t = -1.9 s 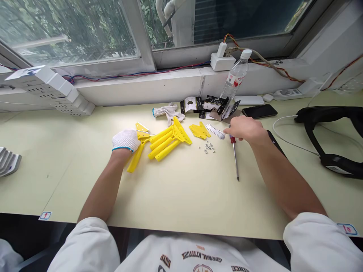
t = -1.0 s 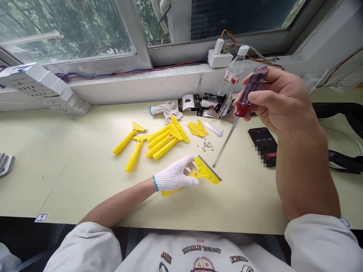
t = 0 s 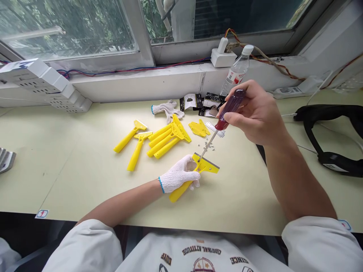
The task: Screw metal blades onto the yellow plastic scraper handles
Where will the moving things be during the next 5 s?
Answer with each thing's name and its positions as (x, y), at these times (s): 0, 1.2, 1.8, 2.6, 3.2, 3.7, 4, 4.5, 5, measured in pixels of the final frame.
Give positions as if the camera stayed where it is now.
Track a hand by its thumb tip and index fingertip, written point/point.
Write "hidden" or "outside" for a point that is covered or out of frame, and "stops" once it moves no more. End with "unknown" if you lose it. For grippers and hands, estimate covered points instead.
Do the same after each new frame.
screwdriver with red and purple handle: (220, 127) (220, 127) (218, 134) (228, 144) (229, 146) (225, 143) (225, 149) (231, 149) (229, 149)
right hand: (219, 120)/(227, 102) (222, 118)/(234, 102) (224, 130)/(228, 113) (231, 131)/(256, 137) (242, 141)/(241, 146) (227, 133)/(231, 133) (239, 139)/(227, 143) (235, 136)/(246, 140) (238, 133)/(251, 138)

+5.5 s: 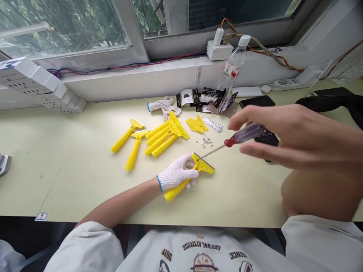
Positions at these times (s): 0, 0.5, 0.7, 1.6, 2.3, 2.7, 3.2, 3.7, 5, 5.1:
screwdriver with red and purple handle: (228, 143) (227, 149) (230, 141) (224, 145) (224, 151) (225, 148) (241, 118) (232, 135) (228, 135) (228, 135)
left hand: (200, 175)/(200, 164) (200, 173)/(199, 163) (200, 172)/(199, 163) (200, 173)/(199, 163) (200, 173)/(199, 163) (200, 172)/(199, 163) (200, 173)/(199, 163) (200, 172)/(199, 163) (199, 167)/(197, 161) (198, 167)/(197, 161)
right hand: (240, 140)/(234, 134) (247, 153)/(233, 146) (239, 120)/(246, 125) (243, 144)/(231, 144) (244, 154)/(232, 149) (244, 142)/(238, 138) (256, 97)/(257, 82) (226, 125)/(228, 120) (188, 153)/(190, 158) (189, 153)/(189, 157)

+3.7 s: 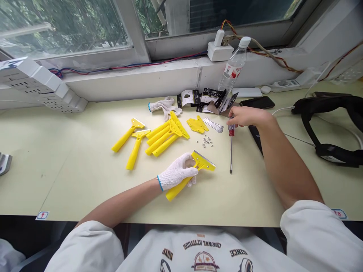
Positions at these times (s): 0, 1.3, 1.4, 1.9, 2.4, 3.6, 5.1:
yellow scraper with metal blade: (191, 172) (190, 174) (190, 174) (188, 172) (190, 173) (189, 173) (182, 170)
left hand: (200, 172)/(199, 162) (199, 166)/(197, 161) (198, 166)/(197, 161) (194, 164)/(194, 159) (197, 166)/(197, 161) (199, 168)/(195, 163) (191, 158)/(192, 157)
right hand: (226, 125)/(228, 120) (188, 153)/(190, 157) (189, 153)/(189, 157) (193, 159)/(189, 158) (204, 142)/(203, 139) (203, 143)/(203, 142) (201, 147)/(198, 152)

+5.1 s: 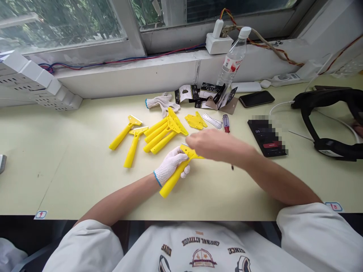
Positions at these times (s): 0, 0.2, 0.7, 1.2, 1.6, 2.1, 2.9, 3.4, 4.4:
screwdriver with red and purple handle: (227, 130) (227, 130) (227, 130) (227, 131) (235, 105) (218, 113) hidden (202, 131) (208, 136)
left hand: (190, 154)/(191, 153) (190, 159)/(192, 158) (192, 164)/(186, 168) (191, 162)/(188, 166) (191, 161)/(189, 167) (191, 160)/(189, 166) (188, 154)/(189, 153) (185, 150)/(187, 152) (184, 152)/(187, 160)
right hand: (200, 143)/(197, 149) (209, 131)/(207, 131) (207, 128)/(206, 128) (219, 127)/(228, 129) (238, 89)/(244, 90) (223, 98)/(221, 95) (206, 125)/(211, 119) (214, 113)/(241, 127) (227, 136)/(231, 136)

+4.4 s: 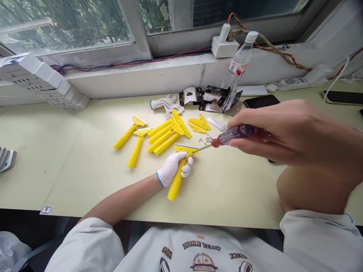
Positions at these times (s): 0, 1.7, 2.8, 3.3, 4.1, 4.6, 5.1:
screwdriver with red and purple handle: (215, 143) (222, 149) (225, 141) (221, 135) (222, 142) (224, 137) (221, 142)
left hand: (187, 154)/(190, 162) (192, 156)/(190, 163) stops
right hand: (232, 141)/(236, 141) (221, 137)/(242, 141) (234, 133)/(231, 137) (222, 118)/(223, 119) (226, 130)/(225, 133) (224, 119)/(220, 125) (227, 124)/(229, 129)

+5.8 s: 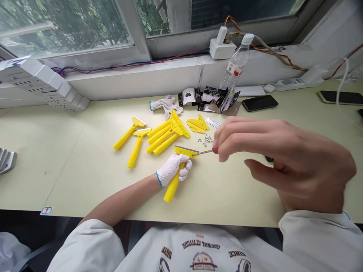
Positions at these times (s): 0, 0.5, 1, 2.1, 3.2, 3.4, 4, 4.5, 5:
screwdriver with red and purple handle: (215, 150) (214, 153) (215, 146) (226, 115) (234, 143) stops
left hand: (191, 159)/(189, 162) (191, 159)/(190, 161) (191, 159)/(192, 158) (191, 159)/(189, 162) (193, 163)/(194, 168) (192, 160)/(191, 170) (191, 161)/(191, 165) (192, 162)/(193, 166) (192, 163)/(190, 171)
right hand: (241, 158)/(225, 170) (230, 157)/(216, 166) (231, 143)/(221, 137) (239, 84)/(236, 80) (179, 148)/(186, 160) (180, 146)/(184, 157) (196, 140)/(194, 141) (204, 134)/(199, 135) (205, 136)/(199, 135)

